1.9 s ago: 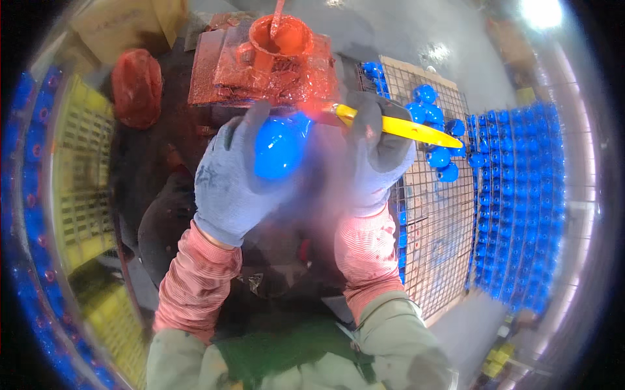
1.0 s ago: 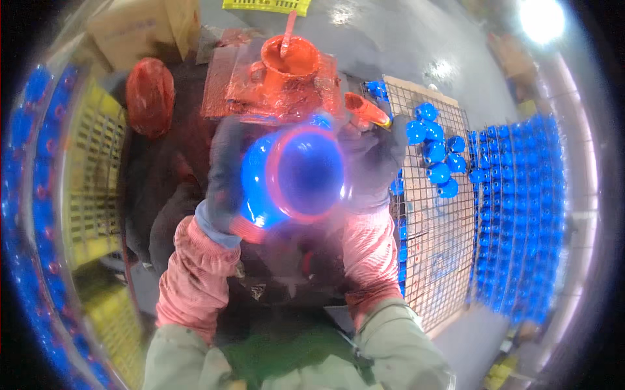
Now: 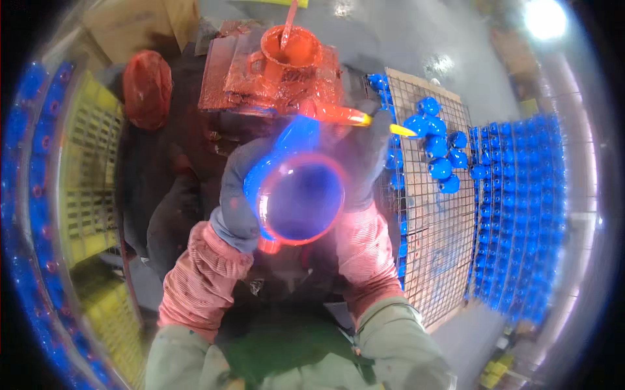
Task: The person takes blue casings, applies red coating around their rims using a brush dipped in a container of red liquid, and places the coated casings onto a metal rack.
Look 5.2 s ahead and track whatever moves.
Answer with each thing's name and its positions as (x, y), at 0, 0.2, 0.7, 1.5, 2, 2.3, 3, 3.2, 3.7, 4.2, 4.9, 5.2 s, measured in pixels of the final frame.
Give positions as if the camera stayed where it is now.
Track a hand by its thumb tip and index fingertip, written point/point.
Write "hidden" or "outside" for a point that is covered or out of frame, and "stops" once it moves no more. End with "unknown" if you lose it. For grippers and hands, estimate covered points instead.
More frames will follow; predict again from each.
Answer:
yellow-handled paintbrush: (361, 119) (360, 118) (359, 117) (384, 281) (368, 322) (394, 303) (442, 268) (422, 229) (442, 191) (421, 261) (461, 258) (386, 117)
blue metal casing: (291, 183) (280, 193) (299, 173) (279, 301) (251, 303) (203, 316) hidden hidden hidden hidden hidden hidden
blue metal casing: (448, 184) (448, 184) (448, 184) (448, 184) (448, 184) (448, 184) (448, 184) (448, 184) (447, 184) (409, 253) (288, 149) (182, 127)
left hand: (267, 173)/(284, 150) (277, 170)/(297, 147) (236, 149)/(308, 138) (280, 298)/(289, 313) (271, 307)/(238, 298) (230, 343)/(162, 278) unknown
right hand: (344, 117)/(349, 114) (360, 110)/(324, 122) (370, 127)/(342, 139) (398, 291)/(390, 276) (367, 320)/(369, 314) (392, 300)/(396, 291) (439, 261)/(445, 254) (421, 225)/(426, 224) (436, 187)/(441, 198) (408, 257)/(417, 254) (431, 263)/(451, 226) (378, 121)/(374, 105)

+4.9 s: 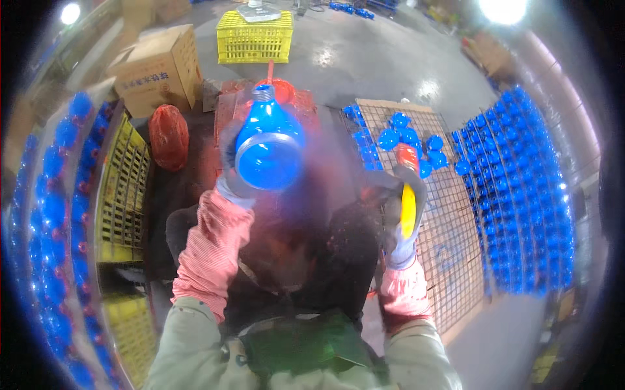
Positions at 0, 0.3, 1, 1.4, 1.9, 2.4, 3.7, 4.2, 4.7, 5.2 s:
yellow-handled paintbrush: (408, 190) (336, 121) (316, 102) (319, 110) (331, 141) (325, 143) (311, 132) (321, 126) (321, 126) (311, 129)
blue metal casing: (269, 143) (207, 139) (178, 129) (233, 139) (244, 139) (254, 139) (284, 196) (264, 151) (268, 156) (270, 153)
left hand: (224, 122)/(280, 120) (196, 150)/(197, 130) (145, 147)/(162, 120) (250, 164)/(205, 131) unknown
right hand: (381, 198)/(390, 169) (330, 125)/(327, 116) (320, 98)/(316, 100) (339, 105)/(323, 100) (337, 138)/(325, 137) (336, 139)/(324, 137) (324, 121)/(312, 116) (326, 116)/(316, 116) (321, 118)/(318, 119) (310, 130)/(296, 134)

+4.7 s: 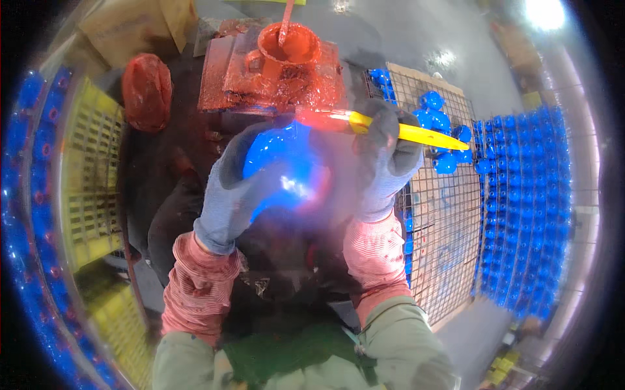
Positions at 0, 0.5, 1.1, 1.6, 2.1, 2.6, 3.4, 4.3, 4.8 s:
yellow-handled paintbrush: (376, 126) (346, 109) (351, 122) (364, 117) (278, 108) (375, 183) (382, 302) (482, 231) (436, 202)
blue metal casing: (283, 168) (287, 168) (291, 165) (285, 183) (291, 193) (264, 139) (269, 315) hidden hidden
left hand: (278, 163)/(274, 132) (204, 165)/(272, 139) (298, 181)/(275, 135) (248, 172)/(273, 152) (271, 151)/(346, 164) (222, 121)/(278, 109) (279, 317)/(268, 333) unknown
right hand: (383, 118)/(371, 109) (346, 112)/(321, 111) (348, 110)/(341, 111) (374, 115)/(364, 127) (341, 116)/(314, 131) (399, 183)/(374, 170) (399, 307)/(391, 298) (484, 226)/(480, 208) (428, 191)/(434, 190)

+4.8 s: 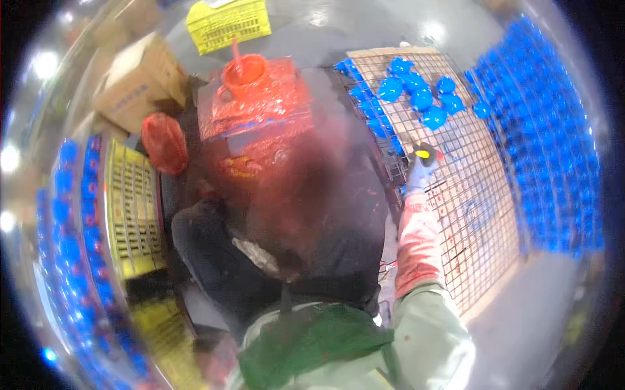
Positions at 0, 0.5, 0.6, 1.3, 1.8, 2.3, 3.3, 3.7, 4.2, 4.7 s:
yellow-handled paintbrush: (427, 155) (428, 141) (428, 142) (440, 170) (353, 122) (266, 71) (283, 78) (274, 115) (277, 116) (276, 108)
blue metal casing: (434, 118) (425, 119) (425, 120) (415, 202) (201, 150) (120, 148) (181, 138) (204, 134) (198, 128) (206, 150)
left hand: (108, 342)/(93, 336) (203, 278)/(180, 260) (204, 276)/(180, 257) (313, 224)/(336, 218) (159, 124)/(213, 104) (115, 172)/(121, 145) (218, 163)/(174, 134) (241, 173)/(201, 133) (228, 163)/(199, 129) (170, 161)/(220, 141)
right hand: (413, 148)/(420, 145) (414, 122)/(422, 131) (415, 127)/(422, 135) (413, 195)/(421, 177) (352, 133)/(347, 110) (264, 69)/(268, 68) (291, 75)/(282, 73) (281, 109)/(276, 105) (282, 111)/(278, 111) (289, 99)/(284, 95)

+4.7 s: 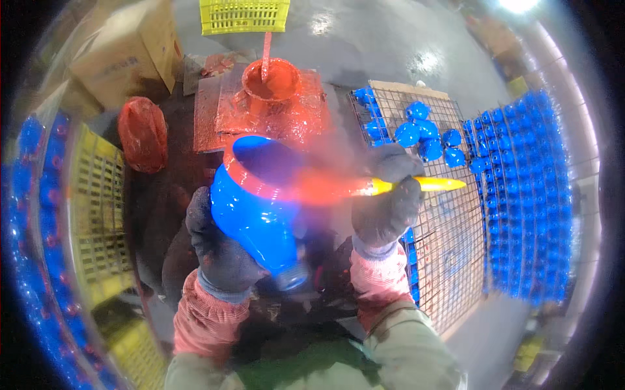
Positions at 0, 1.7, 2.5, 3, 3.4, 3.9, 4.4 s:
yellow-handled paintbrush: (379, 186) (367, 159) (356, 130) (344, 152) (355, 147) (269, 142) (373, 172)
blue metal casing: (259, 207) (289, 189) (283, 187) (294, 192) (287, 212) (299, 224) (275, 168)
left hand: (186, 197)/(256, 177) (299, 209)/(268, 154) (221, 189)/(269, 164) (299, 208)/(282, 165) (266, 203)/(273, 173) (309, 193)/(360, 194) (227, 159)/(283, 146)
right hand: (406, 187)/(390, 171) (350, 151)/(354, 144) (375, 131)/(348, 127) (336, 144)/(336, 141) (364, 143)/(357, 155) (337, 169)/(323, 164) (390, 175)/(365, 170)

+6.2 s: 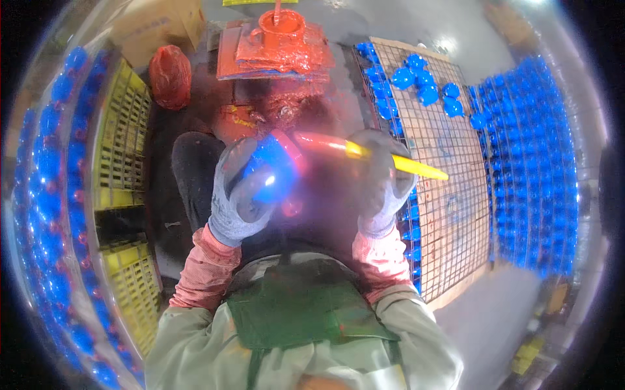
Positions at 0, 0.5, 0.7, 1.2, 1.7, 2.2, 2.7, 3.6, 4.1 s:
yellow-handled paintbrush: (366, 153) (379, 155) (403, 127) (456, 145) (434, 153) (427, 121) (417, 119) (459, 158) (386, 80)
blue metal casing: (274, 169) (225, 152) (127, 139) (21, 142) hidden hidden hidden hidden hidden
blue metal casing: (428, 94) (428, 94) (428, 94) (428, 94) (428, 94) (428, 94) (422, 95) (436, 138) (245, 46)
left hand: (275, 191)/(267, 163) (252, 182)/(207, 132) (127, 156)/(123, 117) unknown
right hand: (390, 155)/(372, 145) (377, 154)/(380, 148) (401, 132)/(400, 120) (441, 137)/(451, 126) (427, 146)/(432, 141) (414, 109)/(425, 114) (408, 111)/(418, 112) (424, 168)/(439, 155) (389, 83)/(389, 65)

